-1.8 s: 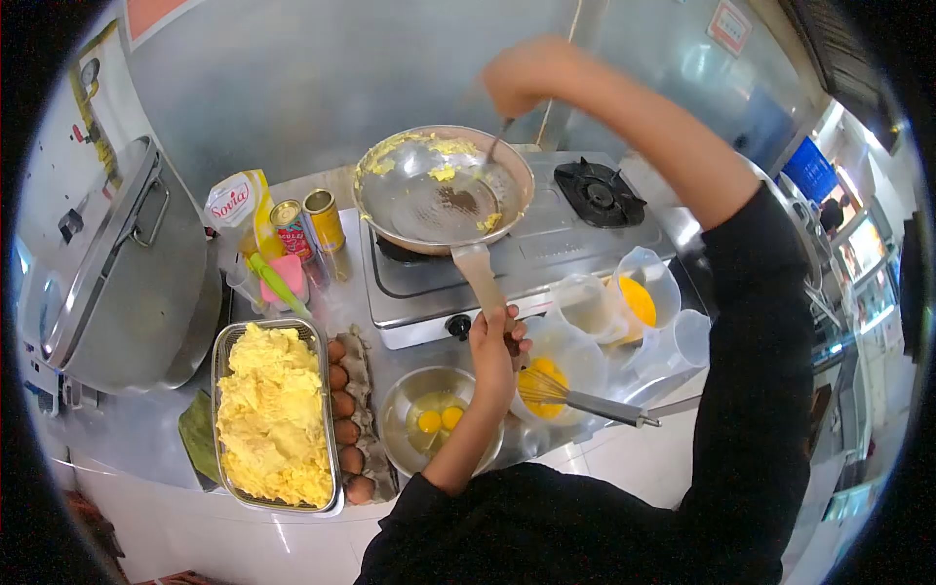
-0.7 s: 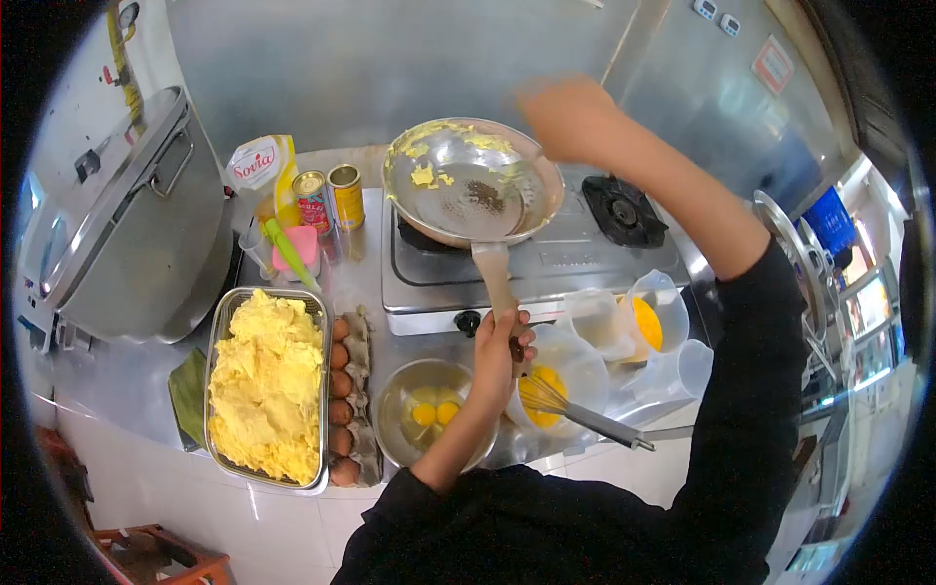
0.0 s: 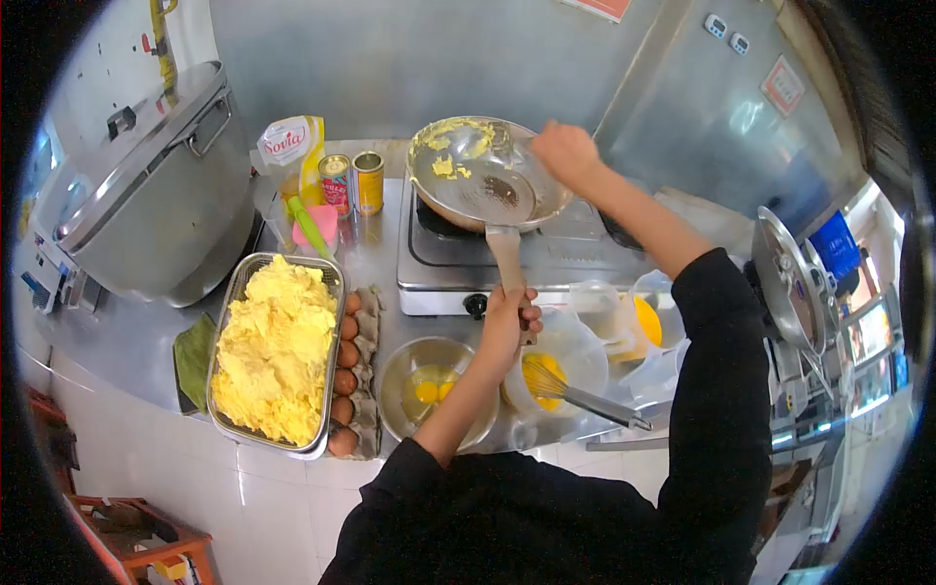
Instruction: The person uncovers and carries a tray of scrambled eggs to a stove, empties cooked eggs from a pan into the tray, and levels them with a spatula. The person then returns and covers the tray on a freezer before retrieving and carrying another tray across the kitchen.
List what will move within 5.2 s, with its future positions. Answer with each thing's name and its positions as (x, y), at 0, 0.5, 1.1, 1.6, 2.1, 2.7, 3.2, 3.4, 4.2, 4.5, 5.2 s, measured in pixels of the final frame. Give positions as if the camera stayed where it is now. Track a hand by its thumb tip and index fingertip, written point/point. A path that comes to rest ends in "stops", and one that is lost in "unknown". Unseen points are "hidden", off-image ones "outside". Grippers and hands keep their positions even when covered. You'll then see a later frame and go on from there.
frying pan with beige handle: (488, 175) (490, 173) (482, 174) (489, 167) (498, 159) (509, 162) (503, 160) (509, 161) stops
slotted metal spatula: (519, 142) (537, 160) (510, 149) (536, 149) (516, 130) (509, 131) (527, 138) (522, 139) (522, 138) (541, 137) (515, 130)
left hand: (521, 287)/(525, 289) (524, 286)/(525, 288) (524, 288)/(526, 286) (524, 284)/(526, 283) (489, 277)/(488, 279) (472, 270)/(477, 276) (476, 271)/(478, 278) (473, 271)/(476, 280) (480, 271)/(481, 279) (476, 270)/(481, 279) (474, 272)/(470, 278)
right hand: (552, 156)/(551, 154) (545, 200)/(546, 199) (550, 165)/(548, 162) (567, 180)/(564, 170) (573, 148)/(554, 135) (570, 133)/(550, 125) (572, 169)/(559, 149) (573, 167)/(557, 146) (575, 166)/(556, 147) (587, 161)/(570, 144) (573, 145)/(552, 131)

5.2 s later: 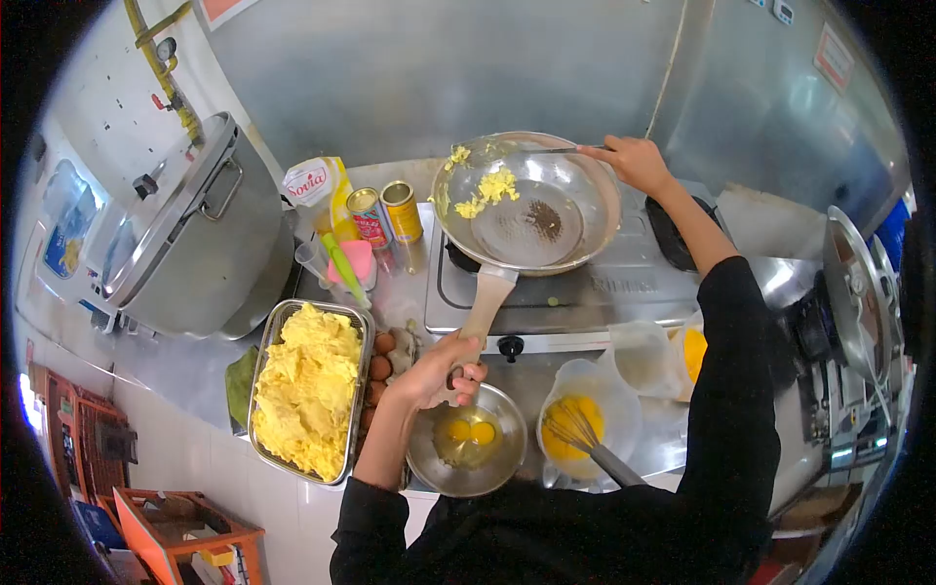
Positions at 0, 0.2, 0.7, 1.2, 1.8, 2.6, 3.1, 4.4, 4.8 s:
slotted metal spatula: (538, 151) (538, 151) (578, 152) (605, 217) (533, 191) (536, 193) (563, 215) (549, 176) (570, 179)
right hand: (609, 161)/(580, 148) (608, 163)/(579, 150) (636, 154)/(616, 139) (662, 189)/(644, 195) (576, 193)/(561, 194) (582, 196)/(565, 196) (633, 197)/(607, 200) (602, 180)/(586, 175) (631, 169)/(617, 161)

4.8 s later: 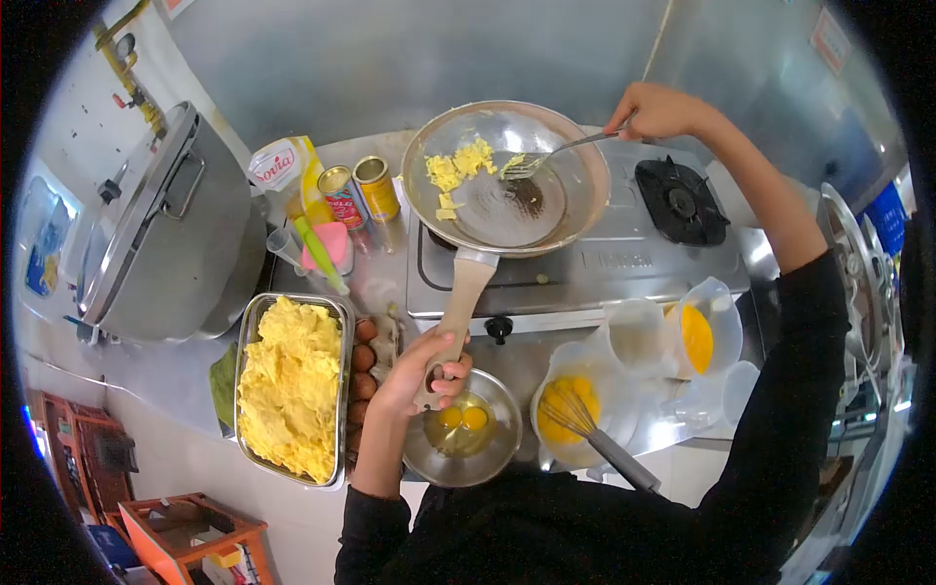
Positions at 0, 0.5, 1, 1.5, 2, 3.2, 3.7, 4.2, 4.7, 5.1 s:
frying pan with beige handle: (506, 178) (503, 180) (502, 178) (501, 178) (503, 181) (506, 170) (503, 178) (481, 174) (483, 173) (501, 180)
slotted metal spatula: (560, 149) (462, 151) (540, 148) (485, 130) (456, 153) (524, 150) (541, 153) (280, 330) (290, 316) (583, 152)
small portion of scrambled egg: (458, 167) (428, 191) (446, 218) (446, 211) (440, 218) (424, 162) (408, 146) (198, 359) hidden hidden
left hand: (449, 334)/(464, 341) (456, 335)/(471, 340) (454, 335)/(469, 340) (455, 333)/(470, 339) (454, 335)/(466, 339) (469, 323)/(467, 322) (465, 348)/(462, 347) (462, 348)/(465, 354) (459, 346)/(466, 356) (465, 346)/(467, 346)
right hand: (628, 140)/(612, 131) (528, 131)/(502, 131) (607, 98)/(572, 90) (508, 76)/(505, 80) (476, 104)/(468, 101) (613, 158)/(595, 140) (656, 201)/(638, 167) (404, 355)/(357, 297) (399, 337)/(361, 286) (675, 164)/(664, 138)

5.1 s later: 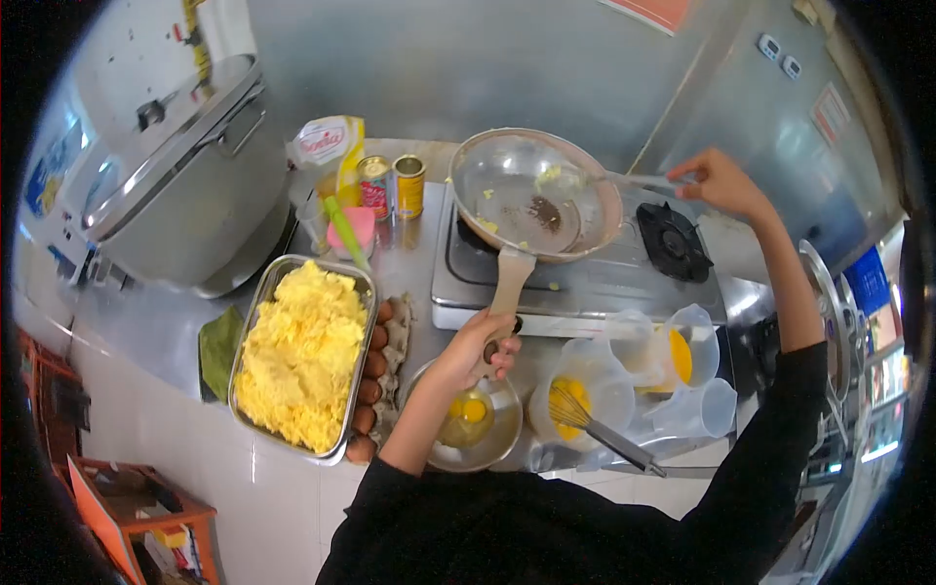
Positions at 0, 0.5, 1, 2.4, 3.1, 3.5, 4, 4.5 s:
slotted metal spatula: (617, 178) (589, 197) (550, 166) (377, 321) (327, 425) (303, 395) (238, 341) (317, 434)
left hand: (510, 316)/(507, 318) (511, 309)/(517, 315) (513, 302)/(516, 304) (388, 480)/(398, 461) (253, 446)/(262, 435) (255, 443)/(265, 433) (254, 441)/(263, 432) (257, 434)/(267, 430)
right hand: (684, 195)/(678, 177) (644, 201)/(629, 187) (604, 181)/(595, 169) (532, 372)/(508, 351) (377, 522)/(363, 491) (345, 477)/(333, 448) (285, 405)/(274, 374) (357, 525)/(373, 531)

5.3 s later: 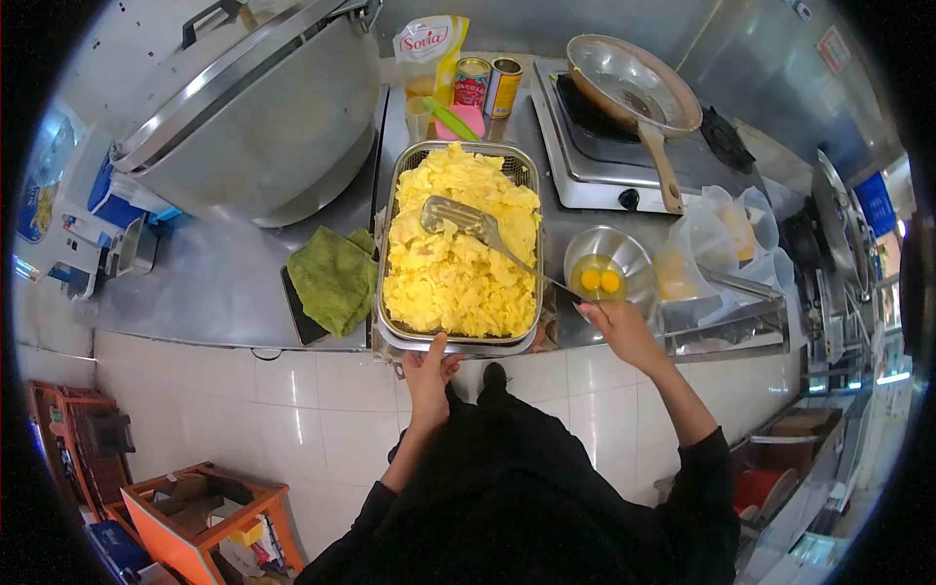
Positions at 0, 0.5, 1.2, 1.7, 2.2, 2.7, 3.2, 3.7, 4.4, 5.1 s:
slotted metal spatula: (519, 263) (509, 232) (557, 266) (544, 234) (542, 205) (558, 203) (558, 224) (529, 225) (490, 255) (491, 216)
right hand: (585, 309)/(599, 325) (574, 276)/(585, 293) (617, 313)/(625, 318) (601, 275)/(607, 289) (592, 245)/(602, 270) (603, 246)/(611, 265) (606, 265)/(611, 280) (594, 261)/(604, 281) (567, 275)/(581, 287) (578, 274)/(544, 238)

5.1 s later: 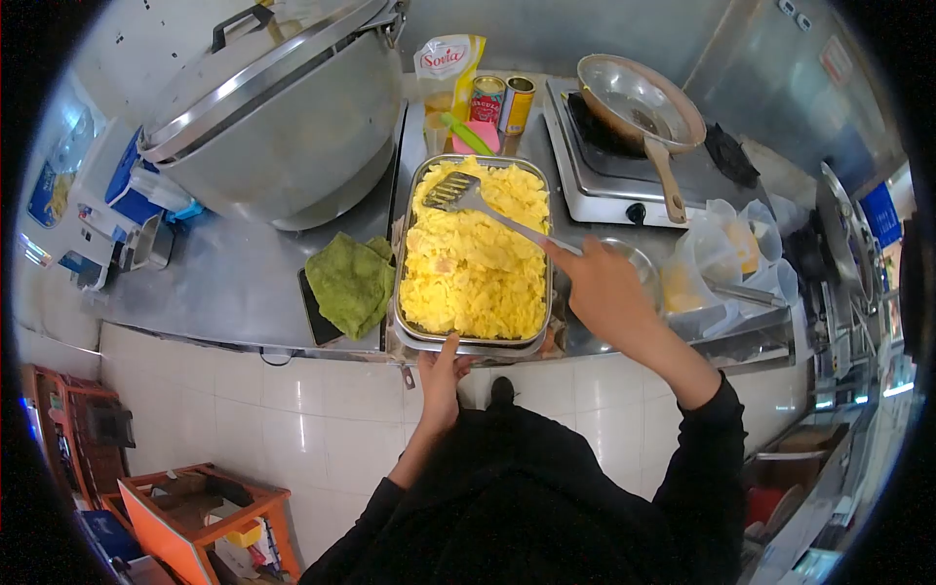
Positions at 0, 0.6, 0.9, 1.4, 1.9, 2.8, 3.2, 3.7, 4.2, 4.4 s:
slotted metal spatula: (505, 221) (512, 216) (497, 190) (509, 218) (512, 232) (585, 274) (611, 294) (575, 311) (677, 142) (660, 139)
right hand: (585, 276)/(553, 242) (597, 257)/(570, 233) (583, 242)/(554, 213) (597, 272)/(568, 239) (586, 294)/(557, 257) (655, 369)/(646, 329) (661, 378)/(654, 343) (643, 379)/(632, 348) (707, 168)/(704, 151) (686, 154)/(687, 145)

